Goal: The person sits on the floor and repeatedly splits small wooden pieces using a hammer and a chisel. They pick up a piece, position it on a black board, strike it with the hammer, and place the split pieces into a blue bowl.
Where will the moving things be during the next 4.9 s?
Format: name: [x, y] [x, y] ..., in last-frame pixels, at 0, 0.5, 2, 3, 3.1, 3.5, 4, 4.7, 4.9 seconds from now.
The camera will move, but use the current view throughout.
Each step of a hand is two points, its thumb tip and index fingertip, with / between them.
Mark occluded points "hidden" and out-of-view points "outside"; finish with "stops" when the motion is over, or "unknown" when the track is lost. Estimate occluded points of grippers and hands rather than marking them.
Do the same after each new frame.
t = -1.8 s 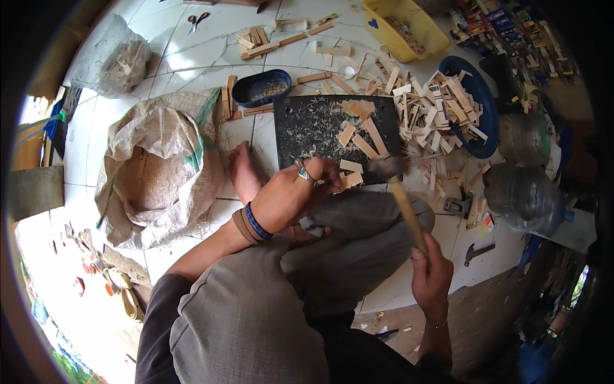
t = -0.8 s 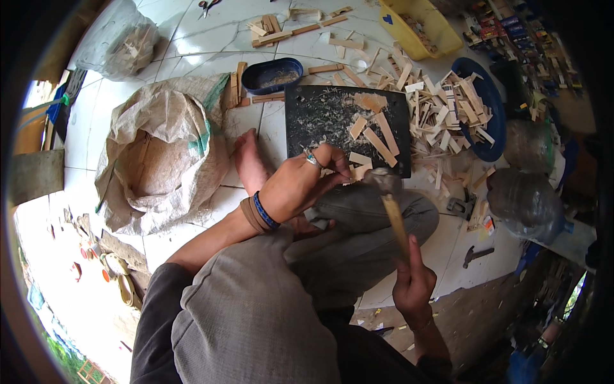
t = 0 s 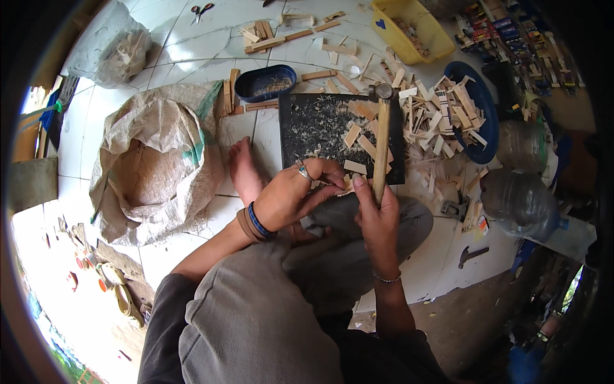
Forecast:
wooden-handled hammer with red grip: [382, 144] [386, 144] [391, 186] [331, 133] [332, 133] [355, 144] [389, 208] [390, 211] [381, 209]
joined wooden slat frame: [349, 182] [344, 187] [334, 164] [316, 142] [316, 143] [326, 146] [339, 152] stops
left hand: [337, 195]/[338, 174] [343, 206]/[349, 177] [326, 182]/[331, 178] [308, 161]/[311, 156] [308, 160]/[311, 156] [318, 165]/[322, 161] [328, 174]/[335, 167] [329, 173]/[335, 166] [331, 175]/[336, 162]
right hand: [358, 177]/[357, 186] [362, 176]/[361, 185] [379, 220]/[380, 216] [324, 169]/[328, 164] [324, 169]/[329, 165] [350, 183]/[360, 166] [392, 247]/[407, 217] [390, 246]/[407, 219] [388, 245]/[403, 215]

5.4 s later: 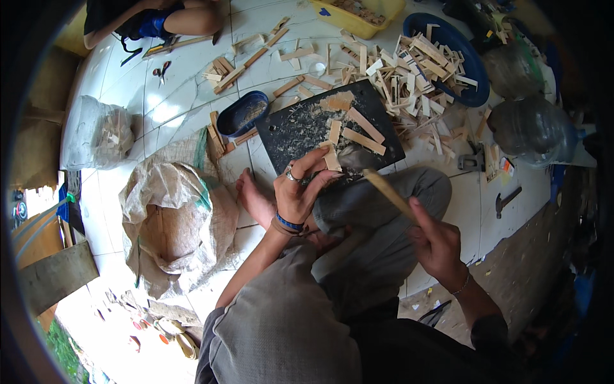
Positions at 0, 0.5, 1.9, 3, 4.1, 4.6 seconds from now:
wooden-handled hammer with red grip: [391, 194] [390, 186] [396, 197] [386, 141] hidden [375, 166]
joined wooden slat frame: [331, 157] [331, 156] [335, 153] [385, 170] outside outside
left hand: [331, 175]/[321, 152] [333, 173]/[311, 142] [336, 169]/[320, 145] [367, 154]/[367, 128] outside outside
right hand: [408, 228]/[412, 197] [412, 227]/[414, 196] [413, 228]/[417, 199] [406, 170]/[417, 142] outside outside

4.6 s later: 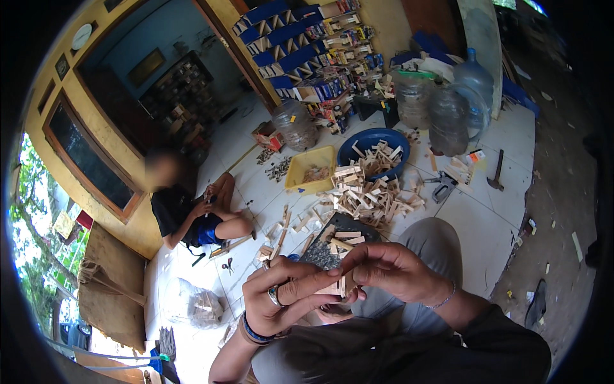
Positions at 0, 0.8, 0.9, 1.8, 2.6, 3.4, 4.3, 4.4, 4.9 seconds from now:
wooden-handled hammer with red grip: [342, 245] [342, 245] [342, 245] [342, 245] [342, 245] [345, 254] [358, 229] stops
joined wooden slat frame: [338, 285] [325, 271] [324, 266] [344, 200] [350, 168] [358, 171] stops
short wooden slat: [333, 248] [333, 248] [333, 248] [333, 248] [333, 248] [333, 248] [333, 248] [333, 248] [340, 265]
short pale wooden slat: [346, 254] [346, 254] [346, 254] [346, 254] [346, 254] [346, 254] [332, 260] [331, 261] [323, 264]
left hand: [332, 301]/[335, 271] [322, 280]/[319, 267] [321, 276]/[318, 263] [323, 273]/[309, 235] [327, 301]/[328, 282] [328, 308]/[328, 294] [351, 272]/[351, 262] [349, 276]/[349, 268] [323, 273]/[321, 268]
right hand: [357, 274]/[336, 269] [340, 267]/[321, 265] [338, 263]/[320, 261] [371, 208]/[366, 207] [363, 178]/[363, 178] [359, 265]/[361, 256] [370, 235]/[374, 228] [369, 237]/[372, 230] [359, 264]/[342, 262]

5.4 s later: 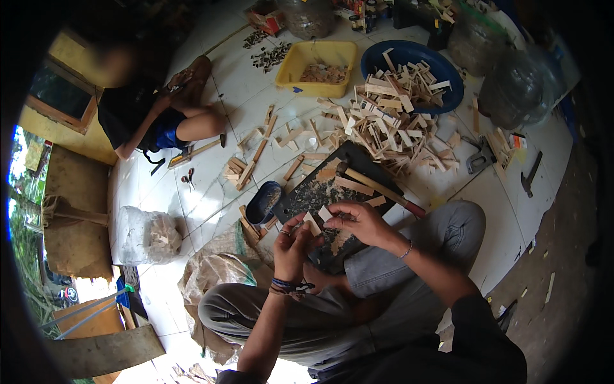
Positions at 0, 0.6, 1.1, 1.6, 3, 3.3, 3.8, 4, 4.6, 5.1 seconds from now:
short wooden slat: [325, 214] [334, 230] hidden hidden [348, 208] stops
short pale wooden slat: [312, 225] [325, 225] [324, 227] [333, 231] [365, 218] [358, 220] [347, 226] [346, 227] hidden hidden
long wooden slat with printed text: [372, 203] [372, 203] [372, 203] [372, 203] hidden [319, 228] [307, 232] [310, 229] [323, 242] [321, 228]
left hand: [305, 226]/[304, 215] [322, 239]/[316, 220] [317, 234]/[314, 219] [326, 236]/[318, 219] [333, 234]/[323, 214] [323, 223]/[313, 207] [307, 220]/[311, 213] [304, 219]/[313, 212] [301, 223]/[313, 209] [314, 224]/[314, 210]
right hand: [329, 225]/[330, 218] [332, 230]/[331, 224] [333, 238]/[325, 217] [337, 244]/[324, 216] [372, 222]/[361, 210] [370, 220]/[362, 207] [358, 231]/[354, 214] [357, 232]/[353, 216] [353, 243]/[347, 232] [346, 246]/[342, 243]

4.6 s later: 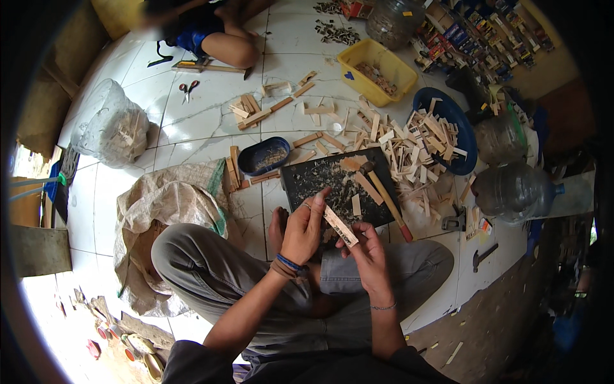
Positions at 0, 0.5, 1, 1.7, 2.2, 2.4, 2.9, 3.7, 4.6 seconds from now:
short pale wooden slat: hidden hidden hidden [367, 245] [369, 240] [370, 238] [372, 232] [365, 228] [373, 229]
long wooden slat with printed text: [340, 226] [346, 211] [354, 214] [351, 214] [356, 230] [357, 242] [348, 229] [351, 227] [355, 230]
left hand: [319, 197]/[328, 188] [326, 203]/[329, 190] [336, 214]/[337, 197] [318, 200]/[313, 183] [347, 244]/[361, 217] [351, 251]/[368, 224] [353, 241]/[356, 220] stops
right hand: [349, 238]/[348, 225] [343, 238]/[335, 233] [373, 222]/[364, 222] [371, 225]/[363, 228] [369, 235]/[359, 236] [363, 236]/[353, 234] [373, 236]/[374, 226] [375, 228]/[368, 224] [371, 230]/[372, 221]

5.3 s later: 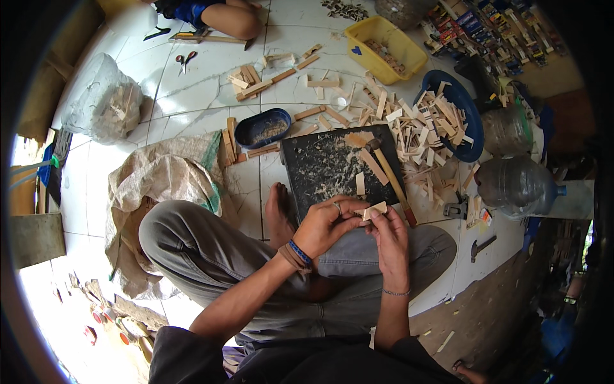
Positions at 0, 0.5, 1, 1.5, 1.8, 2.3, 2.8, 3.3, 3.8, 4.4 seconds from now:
short pale wooden slat: [375, 210] [376, 210] [376, 210] [370, 207] [364, 205] [363, 203] [367, 203] [369, 203] stops
left hand: [361, 224]/[365, 206] [361, 223]/[366, 205] [364, 226]/[368, 202] [320, 160]/[321, 146] [320, 151]/[327, 144] [325, 153]/[337, 141] [332, 156]/[333, 150] [346, 154]/[339, 154] [358, 178]/[365, 171] [360, 206]/[365, 196]
right hand: [374, 211]/[370, 206] [376, 210]/[371, 207] [375, 208]/[370, 207] [368, 206]/[363, 207] [361, 204]/[357, 206] [359, 204]/[357, 205] [363, 203]/[360, 204] [365, 202]/[361, 205] stops

